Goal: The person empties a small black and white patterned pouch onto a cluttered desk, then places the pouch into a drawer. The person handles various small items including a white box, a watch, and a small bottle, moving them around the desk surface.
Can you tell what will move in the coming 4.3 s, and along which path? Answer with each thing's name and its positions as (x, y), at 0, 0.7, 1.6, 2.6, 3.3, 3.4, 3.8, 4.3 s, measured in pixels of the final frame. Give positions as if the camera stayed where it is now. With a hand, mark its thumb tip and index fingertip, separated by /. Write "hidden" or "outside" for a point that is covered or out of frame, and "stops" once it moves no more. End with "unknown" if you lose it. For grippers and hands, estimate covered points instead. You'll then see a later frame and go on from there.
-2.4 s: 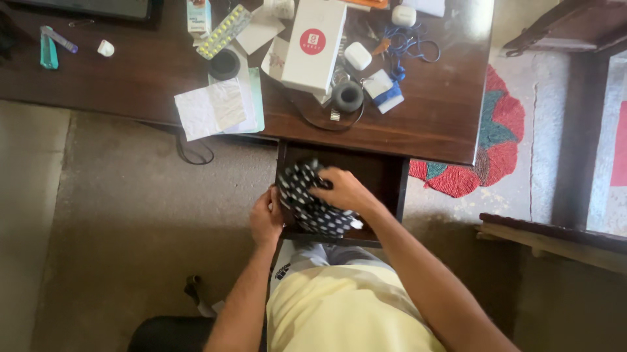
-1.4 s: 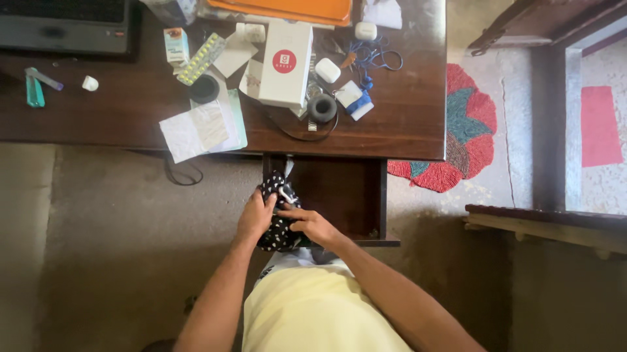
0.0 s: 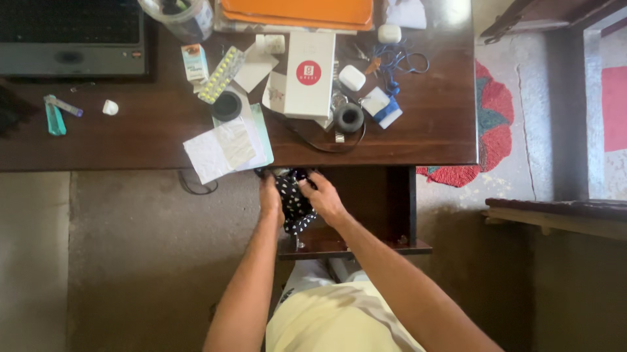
black and white patterned cloth pouch: (294, 200) (298, 230) (387, 209) (405, 198) (395, 214) (395, 214) (401, 219) (394, 199)
left hand: (268, 171)/(275, 168) (286, 212)/(282, 219) (366, 195)/(350, 197) (392, 177)/(391, 182) (389, 207)/(385, 222) (390, 212)/(383, 227) (394, 224)/(389, 226) (383, 188)/(381, 178)
right hand: (302, 183)/(303, 176) (306, 235)/(307, 227) (409, 211)/(415, 193) (403, 188)/(397, 187) (399, 214)/(394, 206) (398, 217)/(394, 210) (408, 223)/(407, 213) (405, 185)/(397, 187)

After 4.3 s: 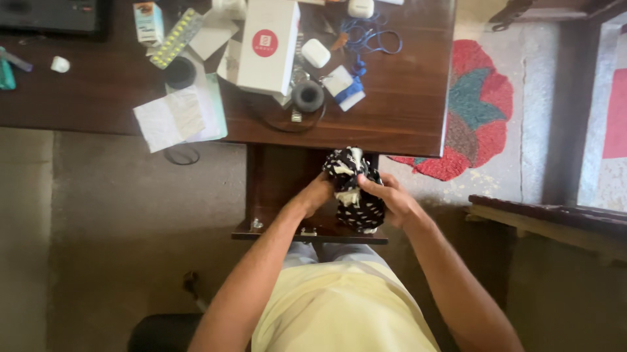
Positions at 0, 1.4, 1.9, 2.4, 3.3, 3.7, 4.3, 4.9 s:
black and white patterned cloth pouch: (354, 191) (297, 204) (296, 229) (306, 236) (295, 237) (307, 235) (291, 237) (299, 240)
left hand: (345, 179)/(347, 168) (303, 242)/(290, 236) (288, 247)/(288, 246) (286, 245)/(289, 245) (276, 235)/(278, 235) (282, 229)/(279, 228) (274, 224)/(276, 224) (276, 228)/(277, 226)
right hand: (360, 178)/(356, 179) (291, 203)/(299, 198) (289, 218)/(297, 221) (312, 231)/(321, 227) (285, 241)/(297, 233) (305, 224)/(314, 222) (269, 248)/(288, 237) (292, 246)/(308, 236)

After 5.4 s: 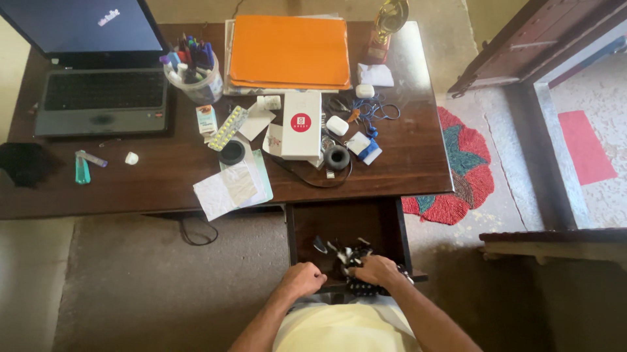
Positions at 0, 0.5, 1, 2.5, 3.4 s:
black and white patterned cloth pouch: (362, 272) (363, 276) (360, 267) (345, 274) (370, 267)
left hand: (325, 278)/(318, 284) (328, 281)/(321, 284) (334, 282)/(329, 280) (298, 275)/(289, 252) (299, 272)/(289, 252)
right hand: (350, 272)/(363, 265) (356, 279)/(367, 273) (353, 271)/(366, 265) (335, 272)/(334, 273) (353, 269)/(363, 251)

